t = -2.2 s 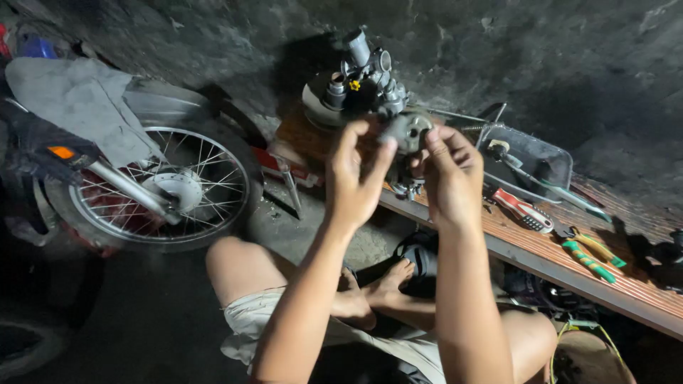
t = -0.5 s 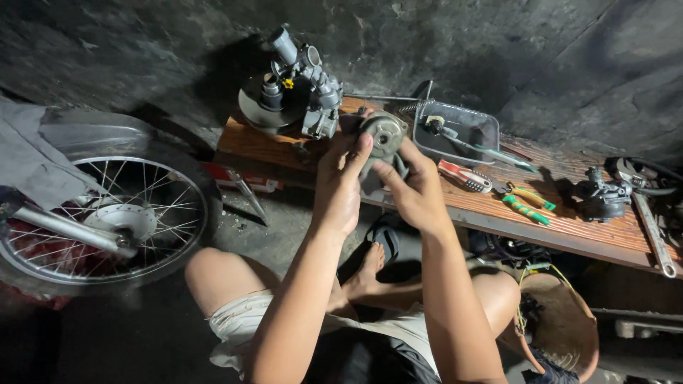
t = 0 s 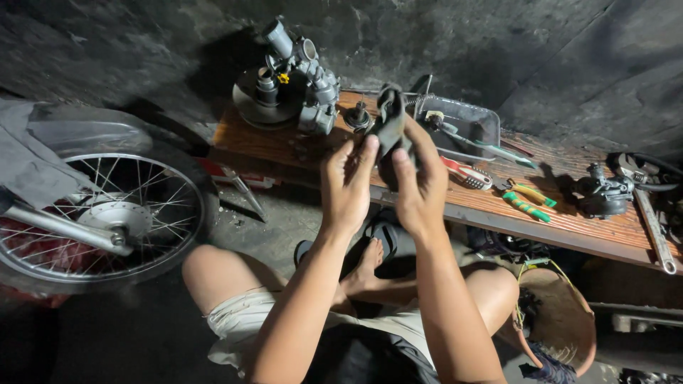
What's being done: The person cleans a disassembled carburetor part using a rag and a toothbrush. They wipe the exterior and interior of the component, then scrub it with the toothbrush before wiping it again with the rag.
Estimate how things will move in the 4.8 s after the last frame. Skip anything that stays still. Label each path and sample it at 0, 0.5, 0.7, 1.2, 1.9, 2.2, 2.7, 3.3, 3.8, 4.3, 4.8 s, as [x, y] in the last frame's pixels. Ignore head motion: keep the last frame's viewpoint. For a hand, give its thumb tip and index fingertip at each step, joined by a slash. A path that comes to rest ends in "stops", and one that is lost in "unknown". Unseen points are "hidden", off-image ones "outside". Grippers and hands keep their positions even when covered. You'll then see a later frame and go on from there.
round metal carburetor cap: [380, 124] [379, 143] [385, 143] [399, 142] [390, 129] [394, 130] [396, 129] [398, 134] [398, 128] [404, 136] [410, 144]
small grey rag: [393, 128] [394, 138] [398, 135] [417, 143] [419, 136] [411, 139] [413, 149] [408, 166] [423, 153] [429, 141] [456, 132]
left hand: [377, 140]/[385, 146] [369, 142]/[387, 149] [382, 150]/[394, 165] [397, 163]/[400, 178] [379, 140]/[389, 145] [393, 141]/[399, 142] [396, 144]/[402, 138] [396, 151]/[402, 139] [389, 145]/[400, 147] [404, 152]/[403, 186] [396, 141]/[402, 144]
right hand: [397, 149]/[397, 120] [380, 148]/[385, 132] [398, 136]/[398, 130] [399, 135]/[411, 135] [432, 133]/[440, 112] [394, 153]/[416, 144] [423, 151]/[428, 134] [408, 153]/[413, 146] [452, 136]/[454, 121] [418, 139]/[424, 126] [484, 114]/[482, 93]

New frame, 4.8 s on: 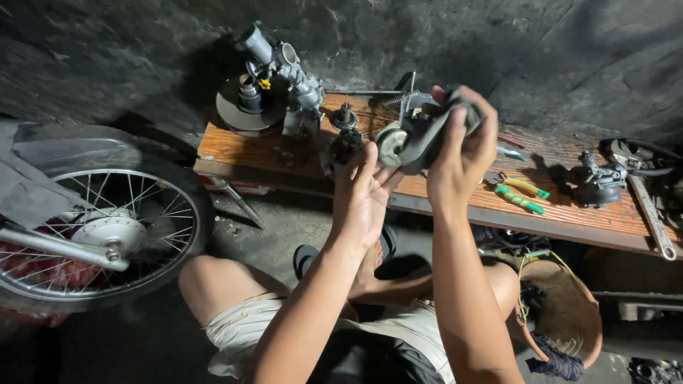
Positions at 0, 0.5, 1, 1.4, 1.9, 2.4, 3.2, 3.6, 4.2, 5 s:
round metal carburetor cap: [392, 145] [386, 124] [394, 141] [392, 153] [392, 133] [401, 138] [411, 161] [403, 166] [403, 149] [397, 144]
small grey rag: [435, 130] [396, 152] [425, 141] [421, 138] [410, 164] [418, 171] [437, 156] [434, 161] [410, 171] [404, 164]
left hand: [377, 142]/[383, 145] [371, 126]/[374, 127] [377, 139]/[378, 138] [387, 139]/[392, 135] [384, 127]/[398, 127] [401, 139]/[419, 130] [396, 152]/[420, 155] [409, 139]/[396, 137] [392, 127]/[408, 135] [390, 121]/[417, 118]
right hand: [462, 110]/[460, 89] [390, 159]/[397, 136] [423, 143]/[424, 126] [415, 132]/[421, 120] [397, 163]/[414, 165] [403, 167]/[419, 172] [438, 152]/[434, 148] [450, 152]/[466, 140] [399, 165]/[402, 148] [392, 159]/[394, 143]

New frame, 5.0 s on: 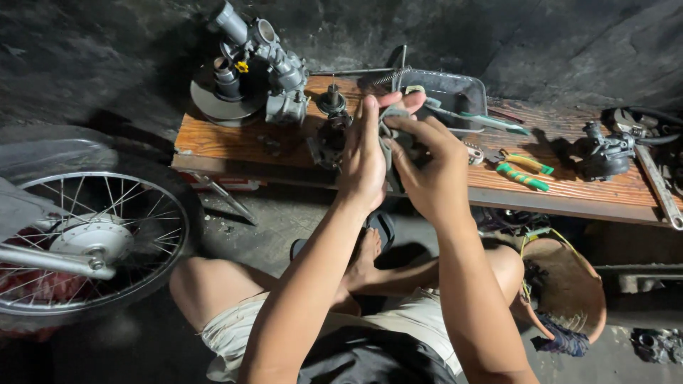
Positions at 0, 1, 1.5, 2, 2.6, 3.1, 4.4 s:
round metal carburetor cap: [391, 122] [387, 103] [445, 80] [414, 70] [412, 74] [403, 77] hidden
small grey rag: [399, 144] [403, 122] [458, 87] [458, 69] [459, 51] [441, 49] [427, 100]
left hand: [381, 95]/[411, 90] [360, 88]/[389, 80] [437, 44]/[458, 58] [403, 34]/[422, 48] [402, 41]/[420, 55] [396, 52]/[415, 50] [414, 93]/[440, 68]
right hand: [386, 140]/[387, 121] [422, 99]/[417, 84] [473, 59]/[457, 52] [472, 7]/[471, 63] [446, 40]/[445, 65] [448, 63]/[447, 32] [418, 100]/[415, 118]

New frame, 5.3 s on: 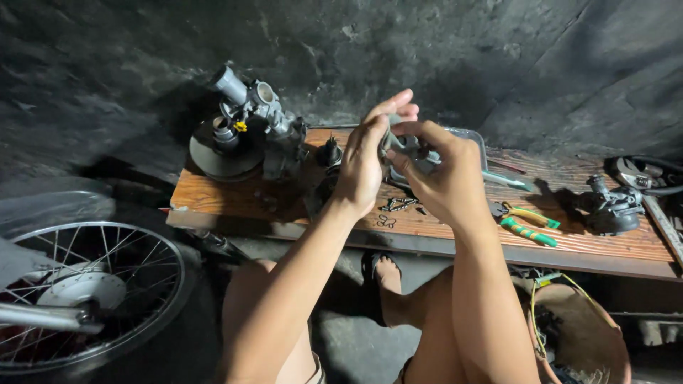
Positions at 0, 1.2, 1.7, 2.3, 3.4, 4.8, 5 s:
round metal carburetor cap: [385, 144] [379, 124] [377, 130] [375, 135] [371, 126] [388, 131] [379, 122]
small grey rag: [411, 147] [434, 110] [395, 131] [409, 120] [394, 166] [423, 141] [420, 150]
left hand: [380, 117]/[405, 93] [391, 125]/[383, 101] [368, 142]/[392, 132] [368, 143]/[375, 132] [360, 132]/[362, 143] [375, 144]/[380, 147] [371, 138]/[374, 144]
right hand: [387, 156]/[392, 134] [439, 121]/[443, 103] [388, 135]/[397, 129] [425, 120]/[415, 108] [365, 160]/[376, 158] [418, 127]/[411, 124] [397, 138]/[408, 135]

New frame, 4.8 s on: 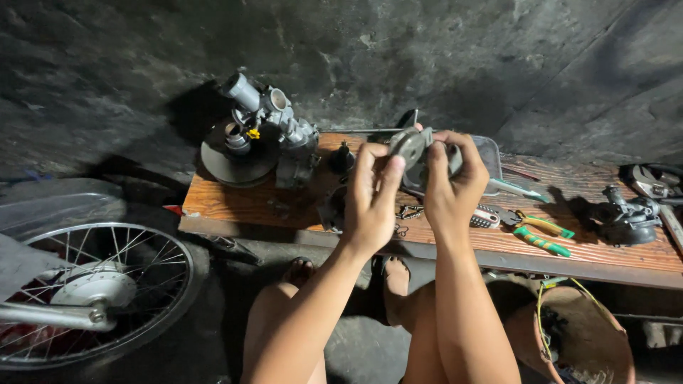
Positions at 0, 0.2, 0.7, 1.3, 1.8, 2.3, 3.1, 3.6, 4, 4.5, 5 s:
round metal carburetor cap: [409, 148] [399, 140] [414, 145] [398, 149] [402, 138] [356, 125] [298, 144] [286, 163] [239, 200] [243, 209] [242, 209]
small grey rag: [444, 160] [442, 170] [444, 171] [422, 135] [385, 147] [320, 154] [238, 168] [235, 165] stops
left hand: [395, 162]/[400, 164] [392, 156]/[394, 162] [412, 159]/[411, 162] [383, 150]/[394, 135] [392, 176]/[379, 132] [303, 168]/[279, 133] [239, 175]/[236, 167] [281, 189]/[261, 151] [238, 219]/[231, 184] [242, 224]/[240, 195] [301, 172]/[298, 166]
right hand: [438, 144]/[431, 140] [416, 155]/[429, 152] [419, 155]/[423, 152] [445, 132]/[437, 109] [420, 127]/[401, 129] [369, 126]/[349, 121] [291, 147]/[298, 140] [275, 164]/[285, 153] [297, 151]/[297, 137] [312, 146]/[314, 132] [383, 135]/[385, 125]

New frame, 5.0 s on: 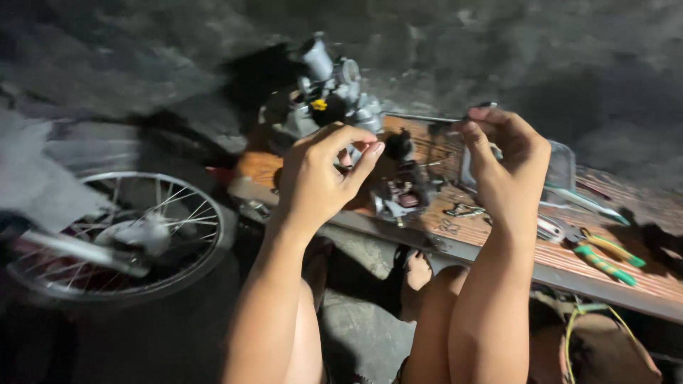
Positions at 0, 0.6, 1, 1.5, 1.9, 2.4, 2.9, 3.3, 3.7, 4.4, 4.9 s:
green and white toothbrush: [582, 202] [568, 182] [562, 185] [550, 183] [550, 187] [586, 168] [584, 169] [583, 167] [581, 169] [578, 163] [572, 143]
small black and cream cylindrical part: hidden [504, 145] hidden hidden hidden [528, 160] [533, 160] [535, 149] [531, 146] [530, 145] [546, 149]
left hand: [378, 151]/[375, 144] [506, 178]/[504, 162] [490, 157]/[486, 167] [495, 144]/[492, 155] [498, 140]/[498, 153] [530, 174]/[526, 154] [542, 169]/[546, 142] [546, 165]/[541, 138] [543, 162]/[534, 132] [544, 159]/[526, 132] [560, 162]/[539, 135]
right hand: [466, 124]/[469, 114] [553, 176]/[560, 169] [555, 193]/[560, 178] [563, 188]/[559, 179] [558, 194]/[560, 184] [612, 183]/[608, 182] [613, 186]/[617, 182] [610, 182]/[614, 178] [612, 186]/[613, 180] [602, 181]/[601, 176] [597, 160]/[596, 157]

